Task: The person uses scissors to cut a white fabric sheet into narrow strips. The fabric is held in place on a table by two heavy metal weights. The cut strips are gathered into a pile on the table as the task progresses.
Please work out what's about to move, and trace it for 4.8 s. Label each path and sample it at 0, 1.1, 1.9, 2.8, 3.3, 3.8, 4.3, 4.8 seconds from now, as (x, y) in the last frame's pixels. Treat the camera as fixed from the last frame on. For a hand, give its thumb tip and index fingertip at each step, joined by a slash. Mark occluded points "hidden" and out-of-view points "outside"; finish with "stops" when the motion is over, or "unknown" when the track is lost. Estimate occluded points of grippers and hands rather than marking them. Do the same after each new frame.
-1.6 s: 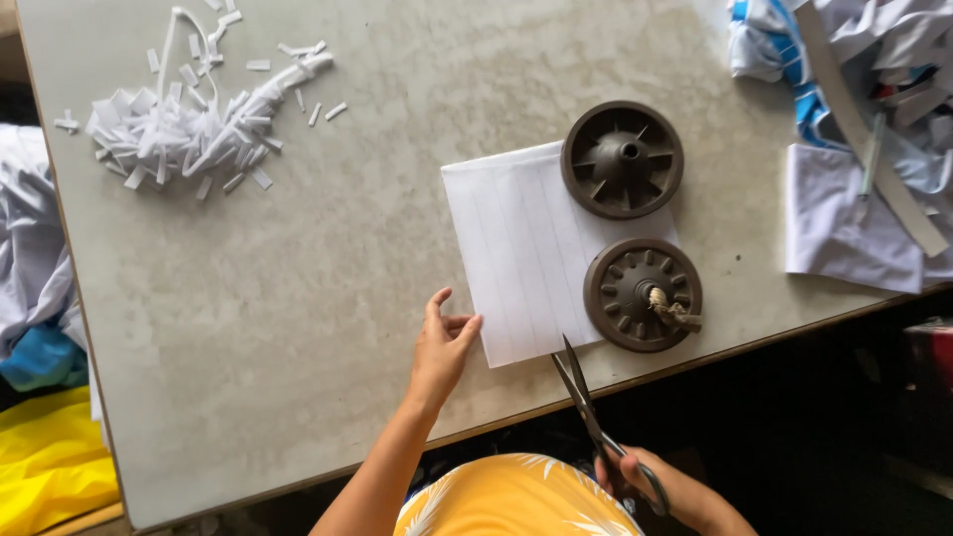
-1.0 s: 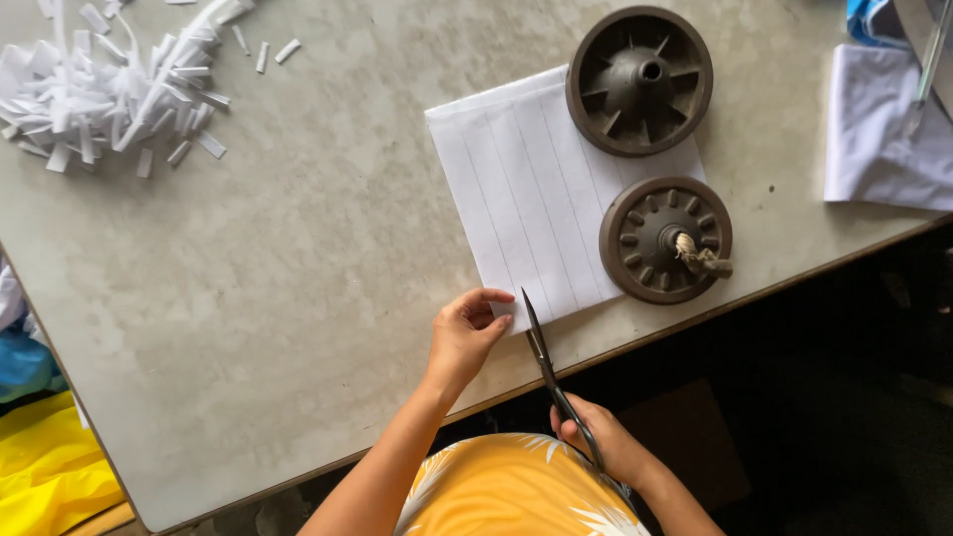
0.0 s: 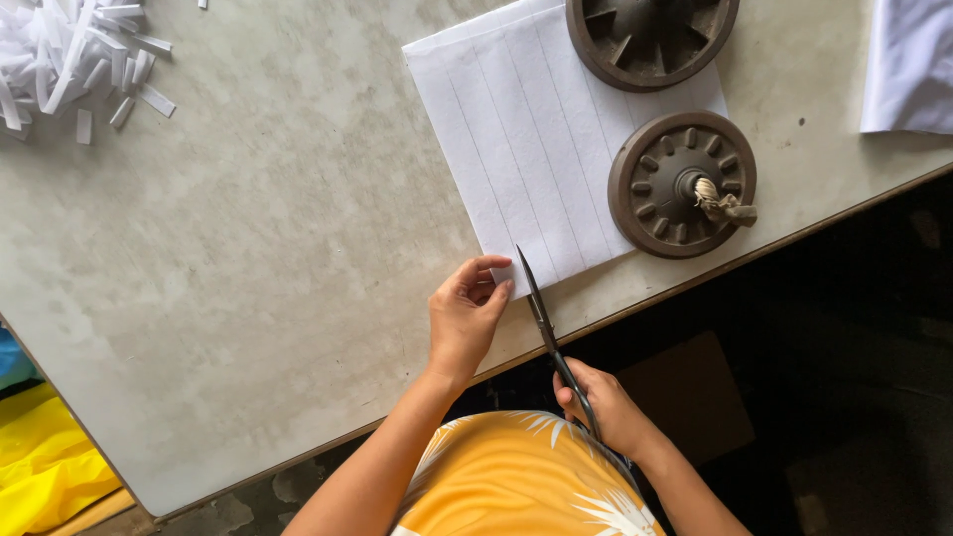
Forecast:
large black scissors: (549, 339) (550, 337) (544, 327) (542, 315) (542, 314) (541, 309) (537, 301) (540, 297)
left hand: (508, 285)/(509, 267) (509, 284)/(506, 260) (508, 286)/(505, 260) (488, 251)/(490, 231) (488, 251)/(490, 234) (490, 250)/(491, 232) (489, 251)/(490, 232) (484, 226)/(486, 206)
right hand: (550, 383)/(563, 399) (557, 391)/(566, 406) (543, 374)/(561, 393) (539, 360)/(556, 381) (540, 359)/(556, 379) (536, 352)/(557, 376) (531, 338)/(556, 366) (533, 335)/(558, 361)

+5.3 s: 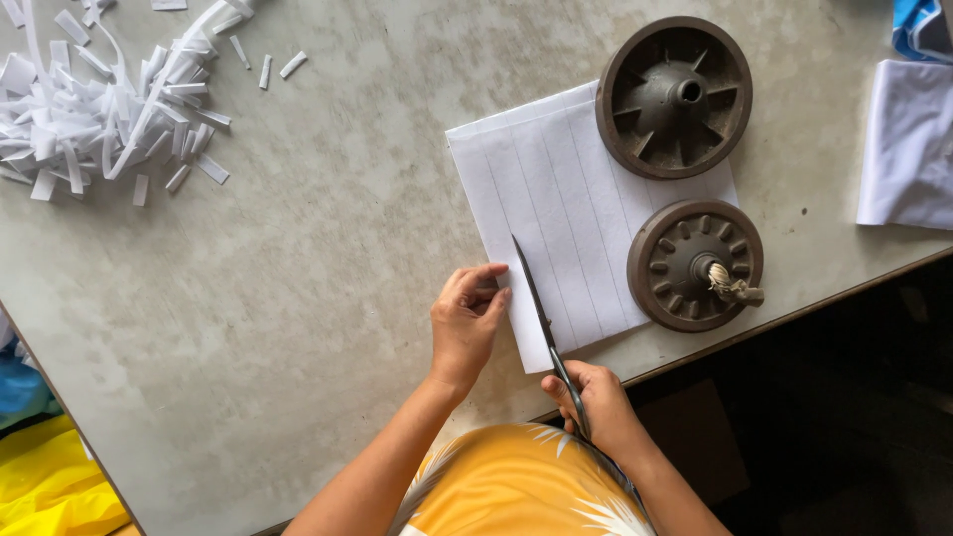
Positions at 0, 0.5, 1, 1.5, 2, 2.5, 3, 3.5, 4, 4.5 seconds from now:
large black scissors: (549, 339) (550, 336) (543, 311) (538, 296) (535, 286) (527, 258) (527, 252) (522, 238) (512, 101) (255, 132)
narrow white fabric strip: (499, 253) (503, 256) (505, 261) (505, 260) (506, 259) (507, 264) (512, 268) (510, 272) (427, 337) (273, 385)
left hand: (506, 290)/(507, 272) (491, 244)/(493, 222) (492, 246)/(494, 225) (491, 247)/(493, 225) (479, 197)/(479, 175) (483, 200)/(481, 179) (469, 167)/(469, 146) (471, 172)/(469, 145) (436, 240)/(394, 147) (297, 257)/(327, 276)
right hand: (540, 377)/(566, 400) (543, 374)/(561, 399) (534, 347)/(557, 378) (527, 332)/(557, 361) (526, 324)/(568, 343) (517, 293)/(558, 317) (517, 286)/(557, 312) (509, 270)/(537, 303) (469, 224)/(484, 205) (295, 246)/(318, 244)

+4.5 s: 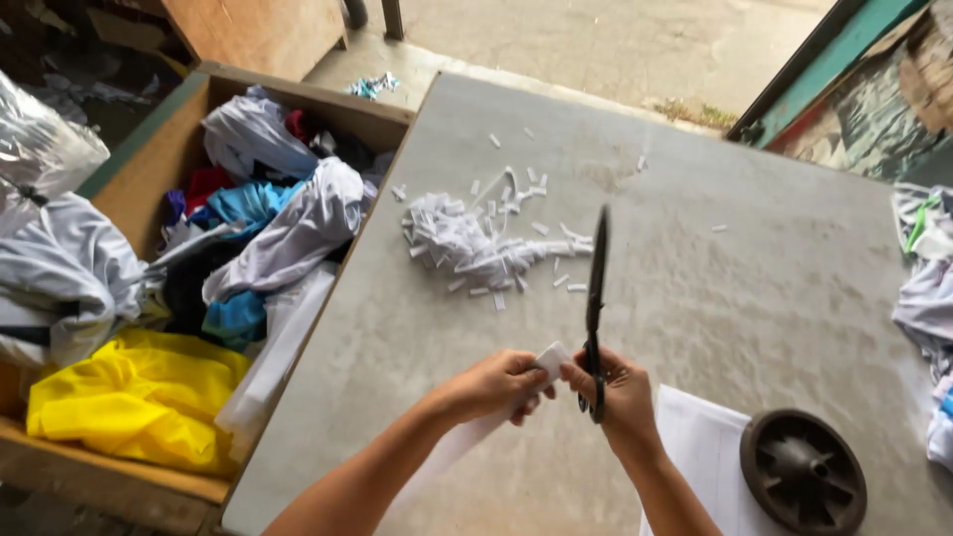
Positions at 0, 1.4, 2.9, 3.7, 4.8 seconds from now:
large black scissors: (594, 310) (536, 315) (655, 203) (515, 446) hidden
narrow white fabric strip: (469, 432) (421, 276) (482, 384) (464, 307) (488, 184)
left hand: (547, 373)/(549, 395) (493, 261)/(498, 274) (412, 440)/(447, 437) (410, 392)/(466, 375) (458, 261)/(484, 238)
right hand: (562, 367)/(571, 375) (542, 350)/(556, 370) (623, 280)/(631, 275) (546, 533)/(575, 512) unknown

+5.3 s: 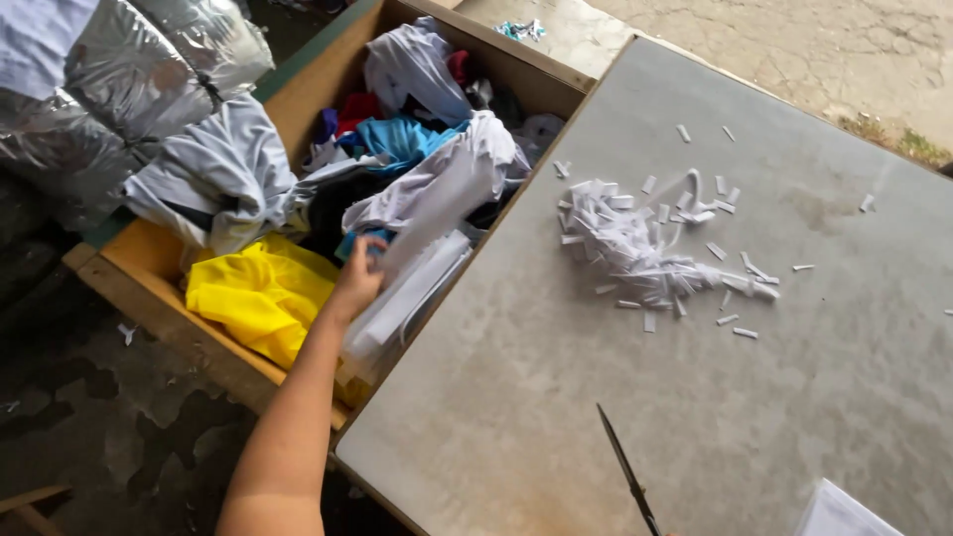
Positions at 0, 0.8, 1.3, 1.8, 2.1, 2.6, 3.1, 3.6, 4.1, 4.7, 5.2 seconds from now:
narrow white fabric strip: (429, 226) (408, 323) stops
left hand: (391, 277)/(394, 246) (541, 376)/(553, 361) outside outside outside outside outside outside stops

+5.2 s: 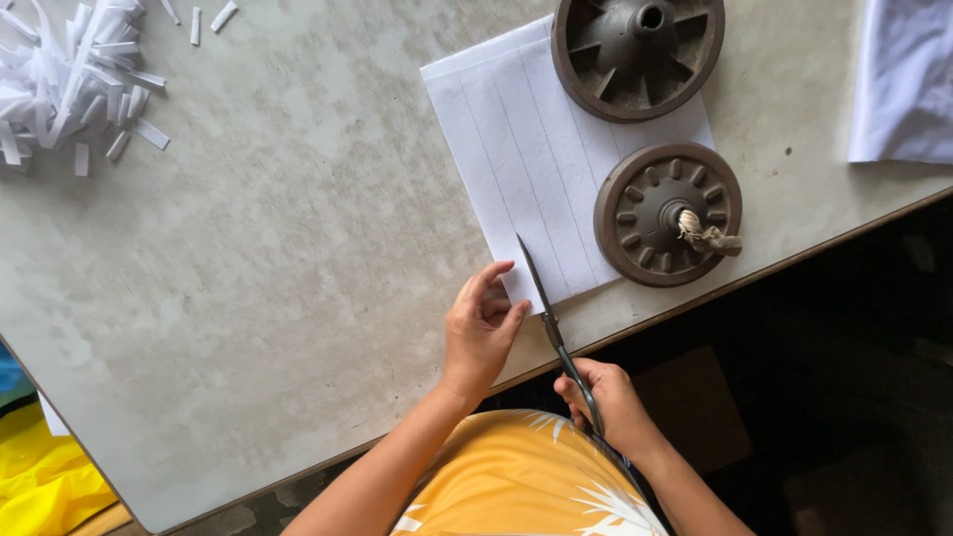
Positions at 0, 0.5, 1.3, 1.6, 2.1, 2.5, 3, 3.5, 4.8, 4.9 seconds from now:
large black scissors: (554, 332) (555, 332) (553, 319) (548, 301) (546, 292) (541, 275) (534, 258) (535, 254) (519, 203) (516, 196)
narrow white fabric strip: hidden (486, 199) (489, 198) (488, 197) (490, 197) (491, 201) (493, 206) (496, 208) (501, 220) (501, 223)
left hand: (525, 303)/(513, 269) (503, 264)/(501, 243) (505, 263)/(501, 242) (503, 262)/(501, 242) (479, 208)/(475, 185) (477, 210)/(478, 188) (480, 212)/(481, 190) (468, 165)/(467, 140) (459, 135)/(454, 105) (459, 136)/(454, 106)
right hand: (555, 380)/(570, 400) (556, 377)/(576, 398) (546, 357)/(571, 382) (541, 340)/(566, 364) (537, 331)/(566, 357) (532, 313)/(556, 340) (523, 294)/(561, 320) (523, 289)/(570, 312) (512, 237)/(538, 271) (507, 230)/(536, 264)

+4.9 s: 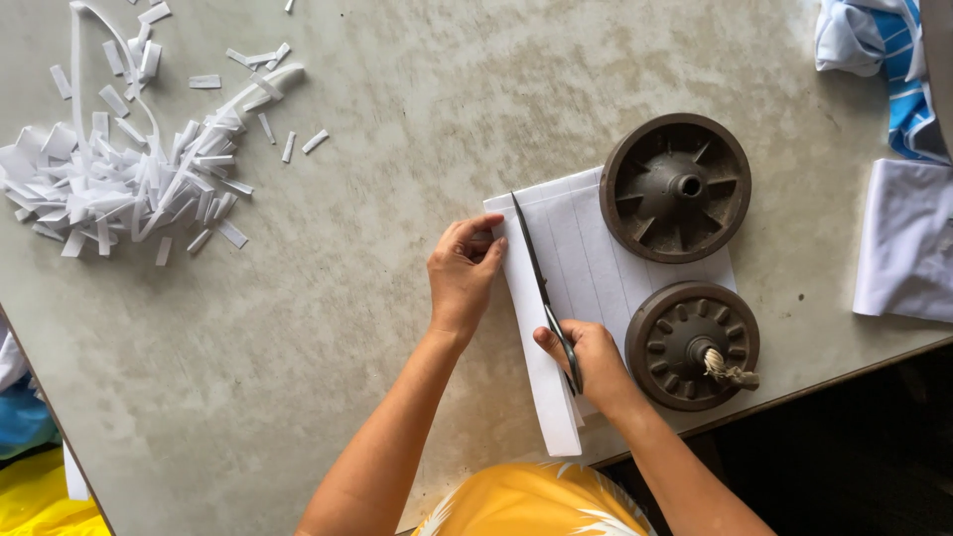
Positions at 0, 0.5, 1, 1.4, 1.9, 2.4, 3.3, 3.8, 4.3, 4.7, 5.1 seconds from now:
large black scissors: (545, 296) (541, 297) (465, 249) (232, 329) (291, 375) (263, 312) (241, 353) (222, 389) (175, 427) outside (225, 471)
narrow white fabric strip: (533, 328) (529, 329) (418, 481) outside outside (66, 450) outside (28, 489) outside outside outside
left hand: (501, 244)/(499, 219) (499, 245)/(496, 219) (414, 393)/(388, 337) (262, 432)/(290, 431) (54, 457)/(101, 370) (65, 349)/(119, 296) outside outside outside outside/(189, 514) (243, 476)/(267, 468)
right hand: (535, 328)/(559, 362) (533, 327)/(556, 357) (440, 358)/(455, 336) (267, 431)/(289, 405) (330, 454)/(377, 401) (289, 376)/(349, 351) (272, 453)/(308, 401) (226, 490)/(249, 457) (222, 496)/(228, 475) (213, 526)/outside (242, 459)/(238, 456)

